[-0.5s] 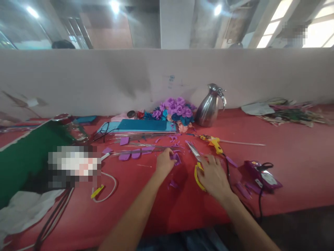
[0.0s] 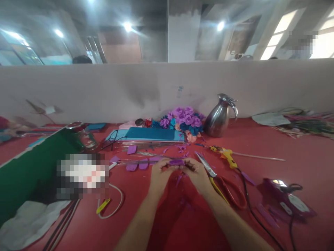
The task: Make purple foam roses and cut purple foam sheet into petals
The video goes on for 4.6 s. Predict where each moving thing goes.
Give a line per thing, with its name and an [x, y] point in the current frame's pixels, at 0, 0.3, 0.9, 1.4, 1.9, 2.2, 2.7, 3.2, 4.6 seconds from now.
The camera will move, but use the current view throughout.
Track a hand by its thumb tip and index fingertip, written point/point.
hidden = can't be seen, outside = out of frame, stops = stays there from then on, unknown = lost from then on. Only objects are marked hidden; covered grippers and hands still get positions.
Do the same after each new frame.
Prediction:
left hand: [178, 166]/[178, 164] [178, 167]/[180, 164] [180, 165]/[179, 165] [181, 167]/[181, 166] [178, 165]/[177, 168] [177, 165]/[177, 167] [172, 160]/[175, 165] [177, 163]/[176, 164] [180, 168]/[183, 165]
right hand: [180, 166]/[179, 164] [184, 168]/[182, 164] [182, 168]/[180, 168] [182, 169]/[182, 167] [183, 170]/[177, 164] [183, 172]/[175, 164] [181, 176]/[174, 165] [180, 169]/[179, 168] [182, 170]/[181, 166]

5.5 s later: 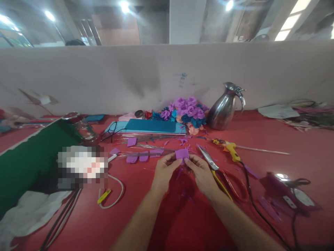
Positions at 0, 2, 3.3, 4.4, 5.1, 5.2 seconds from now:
purple foam petal piece: [132, 142] [132, 138] [180, 153] [136, 141] stops
left hand: [183, 160]/[183, 154] [136, 138]/[136, 139] [186, 156]/[186, 154] [136, 138]/[136, 137] [182, 160]/[179, 157] [181, 161]/[179, 157]

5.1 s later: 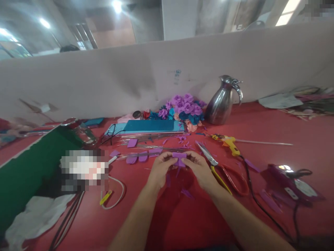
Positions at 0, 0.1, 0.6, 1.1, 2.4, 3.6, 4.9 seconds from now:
scissors with yellow and red handles: [216, 166] [216, 166] [216, 166] [216, 166] [216, 166] hidden [188, 191]
stack of purple foam squares: [180, 158] [179, 158] [178, 161] [178, 163] [177, 159] [159, 157] [158, 157]
left hand: [179, 158]/[177, 156] [178, 159]/[176, 155] [174, 160]/[175, 158] [173, 161]/[176, 160] [176, 155]/[174, 155] [160, 150]/[159, 151] [158, 148]/[157, 154]

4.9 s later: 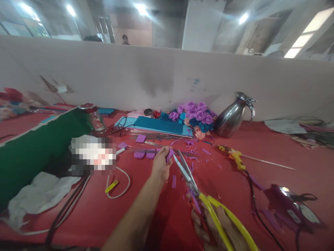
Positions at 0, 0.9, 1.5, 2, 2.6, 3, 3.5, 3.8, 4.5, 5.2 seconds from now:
scissors with yellow and red handles: [197, 193] [198, 190] [199, 190] [201, 190] [204, 192] [204, 190] [209, 176] [216, 179] stops
stack of purple foam squares: [170, 155] [171, 155] [178, 153] [179, 155] [181, 156] [182, 158] [177, 154] [184, 159] [183, 159] [185, 155]
left hand: [171, 147]/[168, 152] [172, 146]/[171, 147] [177, 149]/[174, 147] [182, 153]/[179, 154] [183, 155]/[180, 156] [185, 157]/[182, 156] [178, 154]/[174, 151] [185, 160]/[182, 153] [187, 159]/[185, 156] [184, 155]/[180, 149]
right hand: [218, 209]/[202, 205] [211, 197]/[195, 208] [211, 201]/[192, 209] [213, 200]/[197, 198] [221, 200]/[198, 205] [213, 194]/[192, 199] [214, 184]/[211, 176] [186, 163]/[185, 162] [186, 163]/[184, 163] [191, 157]/[191, 155]

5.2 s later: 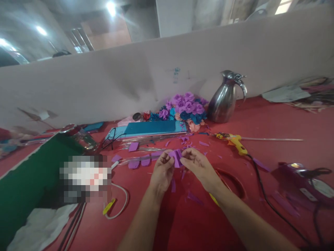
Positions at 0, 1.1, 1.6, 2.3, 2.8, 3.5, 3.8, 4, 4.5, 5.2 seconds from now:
stack of purple foam squares: [176, 158] [175, 163] [173, 166] [173, 166] [175, 155] [180, 158] [185, 163] [184, 166] [178, 162] [177, 156]
left hand: [176, 159]/[171, 152] [178, 165]/[177, 161] [182, 167]/[179, 168] [181, 168]/[179, 167] [176, 157]/[173, 155] [175, 160]/[176, 156] [176, 165]/[180, 160] [173, 166]/[181, 162] [171, 160]/[175, 157] [177, 158]/[179, 158]
right hand: [181, 160]/[183, 158] [178, 165]/[178, 168] [178, 169]/[178, 174] [180, 171]/[176, 173] [179, 160]/[178, 158] [182, 161]/[178, 157] [185, 164]/[185, 157] [183, 166]/[184, 161] [181, 160]/[181, 162] [181, 159]/[180, 151]

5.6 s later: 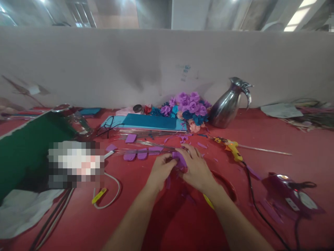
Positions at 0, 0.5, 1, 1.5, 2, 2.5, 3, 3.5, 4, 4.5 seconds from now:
left hand: [180, 162]/[182, 156] [178, 157]/[179, 154] [177, 158]/[175, 154] [175, 158]/[175, 153] [174, 160]/[175, 157] [173, 160]/[175, 158] [175, 158]/[176, 151] [176, 154]/[177, 155] [173, 158]/[174, 153] [173, 159]/[176, 158]
right hand: [182, 168]/[175, 150] [176, 167]/[177, 146] [181, 157]/[181, 156] [182, 159]/[181, 155] [183, 159]/[182, 159] [183, 160]/[183, 160] [183, 159]/[182, 150] [179, 159]/[179, 154] [182, 159]/[182, 155] [186, 161]/[186, 160]

